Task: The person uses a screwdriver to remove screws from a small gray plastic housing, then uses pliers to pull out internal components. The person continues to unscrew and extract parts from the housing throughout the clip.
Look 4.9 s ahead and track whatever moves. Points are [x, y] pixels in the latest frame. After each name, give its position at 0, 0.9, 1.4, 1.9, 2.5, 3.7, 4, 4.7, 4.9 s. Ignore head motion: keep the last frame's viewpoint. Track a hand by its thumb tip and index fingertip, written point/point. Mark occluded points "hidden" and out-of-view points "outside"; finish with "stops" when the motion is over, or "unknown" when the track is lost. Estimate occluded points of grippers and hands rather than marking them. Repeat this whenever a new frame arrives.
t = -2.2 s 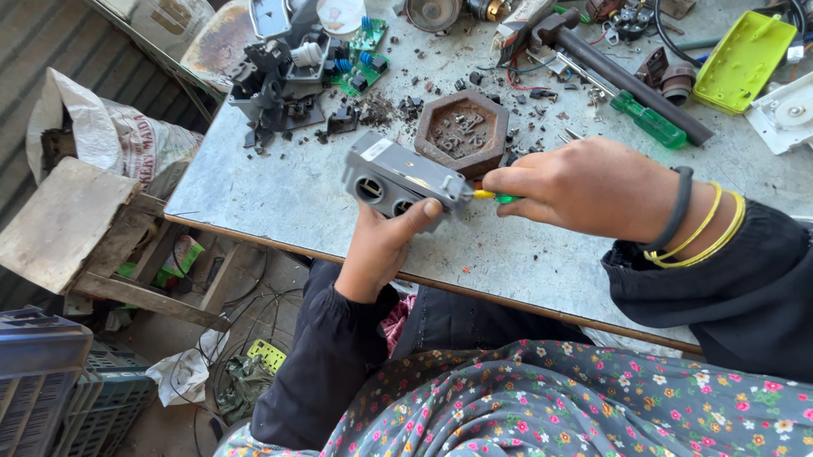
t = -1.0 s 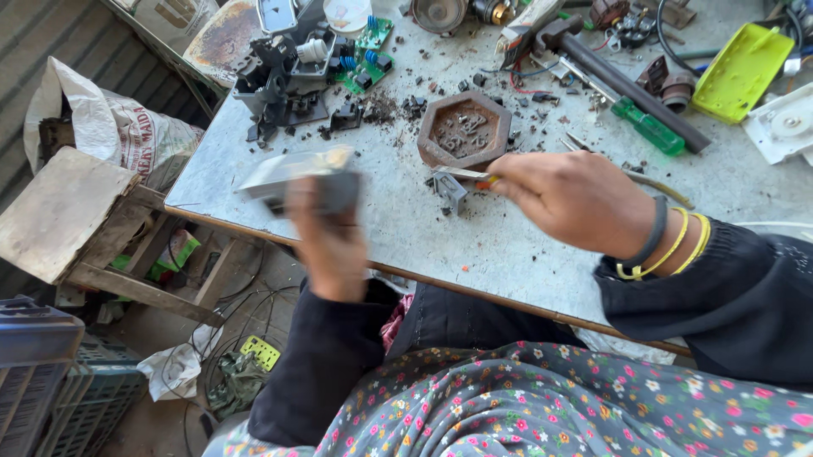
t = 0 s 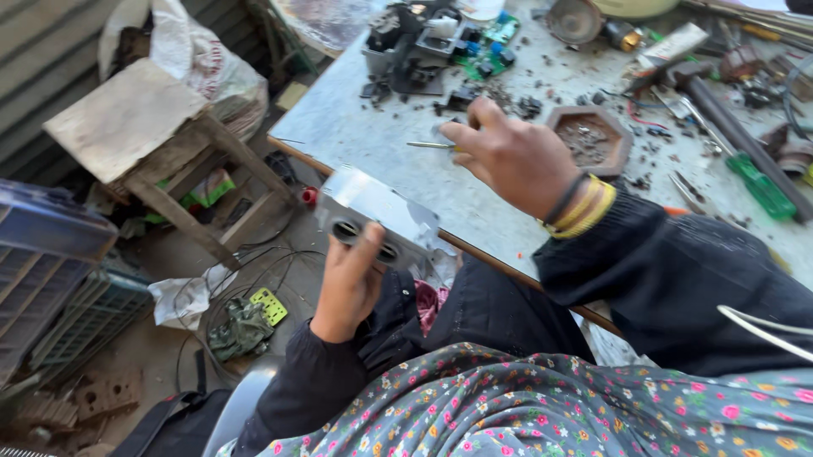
gray plastic housing with two round sockets: [379, 218] [499, 124] [481, 132] [478, 136] [480, 139] [444, 141] [442, 145] [483, 158] [467, 145]
small green screwdriver with yellow collar: [455, 146] [616, 218] [672, 135] [660, 133] stops
large green-handled screwdriver: [743, 169] [743, 169] [743, 169] [743, 169] [751, 119] [587, 215] [586, 212] [617, 186] [657, 112]
small square gray plastic cap: [491, 153] [407, 117] stops
left hand: [371, 228]/[364, 193] [507, 128]/[479, 94] [486, 134]/[469, 105] [470, 126]/[471, 110] [478, 129]/[457, 102] [398, 112]/[442, 107] [399, 112]/[453, 116] [447, 126]/[470, 120] [433, 120]/[469, 121]
right hand: [454, 161]/[445, 128] [603, 214]/[582, 204] [664, 146]/[675, 120] [703, 139]/[717, 137] [723, 115]/[741, 112] [576, 243]/[558, 191] [577, 241]/[556, 191] [590, 212]/[581, 167] [662, 163]/[664, 130]

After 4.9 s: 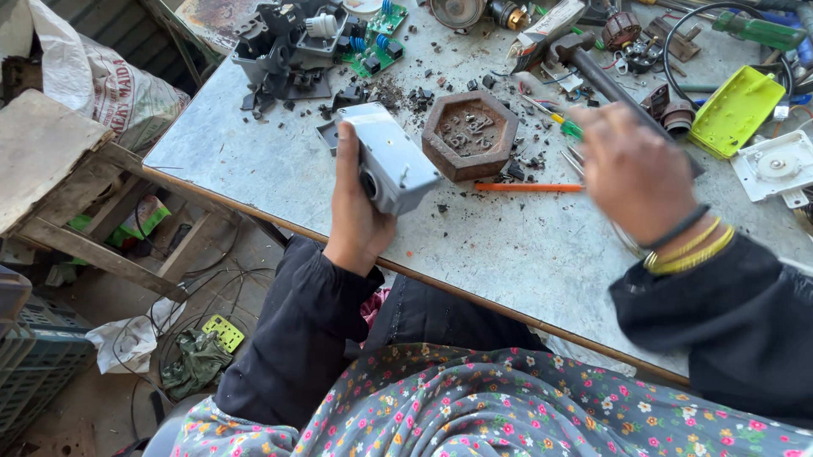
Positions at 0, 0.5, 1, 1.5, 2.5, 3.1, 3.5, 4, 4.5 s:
small green screwdriver with yellow collar: [567, 126] [567, 126] [567, 126] [567, 126] [567, 126] [567, 126] [567, 126] [577, 124] [545, 145]
large green-handled screwdriver: [559, 108] [639, 139] stops
long-nose pliers: [579, 165] [579, 165] [605, 186] [598, 165] [493, 202] [489, 202] [523, 186] [582, 162] [582, 162]
left hand: [345, 138]/[389, 132] [363, 140]/[382, 127] [359, 137]/[382, 132] [354, 134]/[388, 134] [359, 138]/[386, 134] [372, 146]/[368, 132] [371, 145]/[370, 131] [346, 133]/[381, 132] [337, 134]/[381, 134]
right hand: [580, 153]/[578, 120] [589, 145]/[598, 128] [629, 195]/[638, 181] [611, 164]/[616, 144] [534, 222]/[500, 181] [530, 223]/[499, 182] [548, 201]/[514, 168] [597, 146]/[595, 124] [570, 162]/[564, 138]

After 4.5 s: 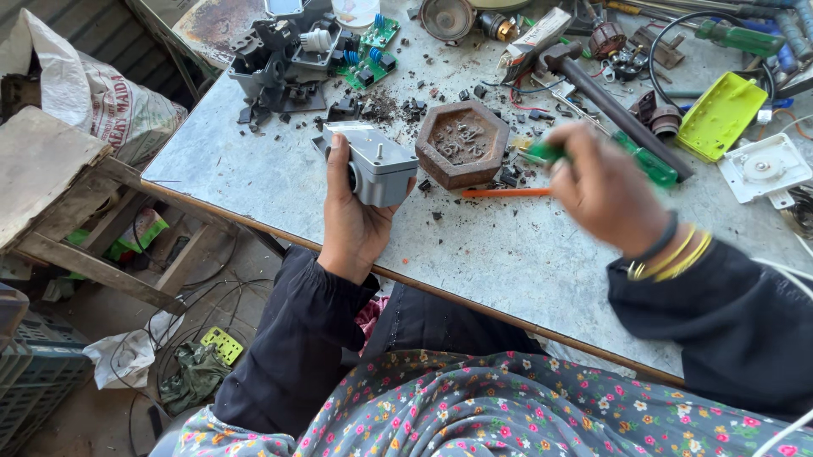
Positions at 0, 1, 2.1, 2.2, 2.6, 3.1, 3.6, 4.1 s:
gray plastic housing with two round sockets: [371, 163] [373, 160] [422, 180] [424, 181] [420, 179] [374, 169] [362, 172] [362, 174]
small green screwdriver with yellow collar: [536, 150] [486, 199] [503, 213] [506, 214] [500, 216] [445, 175] [401, 176] [386, 194]
long-nose pliers: [544, 161] [544, 161] [544, 161] [544, 161] [544, 161] [544, 161] [568, 167] [566, 170]
left hand: [334, 143]/[377, 142] [344, 149]/[374, 142] [440, 199]/[388, 141] [443, 201]/[387, 141] [442, 200]/[380, 139] [347, 152]/[381, 148] [320, 149]/[368, 152] [320, 149]/[380, 150]
right hand: [561, 166]/[554, 143] [502, 227]/[483, 181] [504, 233]/[500, 206] [510, 234]/[505, 205] [501, 234]/[495, 199] [557, 171]/[554, 138] [592, 171]/[582, 159] [596, 171]/[591, 165]

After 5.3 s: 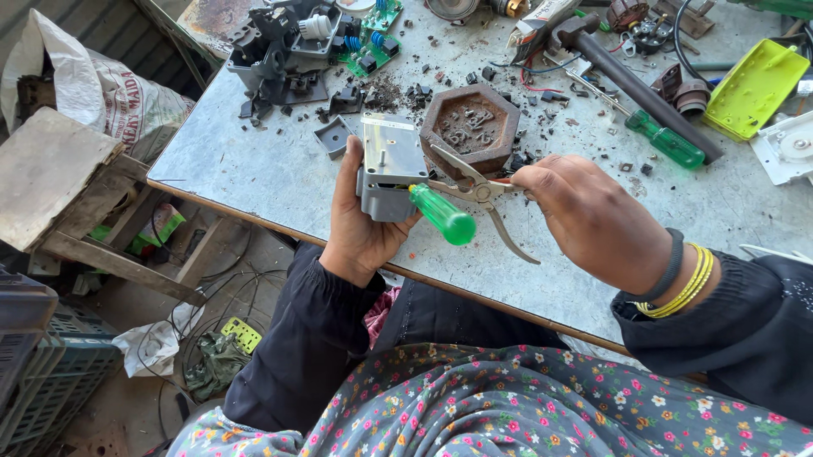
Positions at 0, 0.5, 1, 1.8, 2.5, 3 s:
gray plastic housing with two round sockets: [391, 168] [405, 160] [419, 170] [419, 166] [503, 57] [498, 47]
small green screwdriver with yellow collar: [428, 202] [463, 183] [474, 204] [501, 183] [586, 73] [570, 69]
long-nose pliers: [485, 192] [502, 165] [512, 172] [508, 168] [586, 98] [573, 99]
left hand: [347, 142]/[405, 144] [361, 141]/[414, 137] [374, 151]/[428, 149] [422, 169]/[430, 151] [532, 131]/[485, 5] [542, 72]/[484, 4]
right hand: [544, 203]/[518, 178] [487, 253]/[500, 140] [533, 179]/[513, 126] [539, 201]/[523, 159] [568, 156]/[561, 142] [551, 153]/[554, 134]

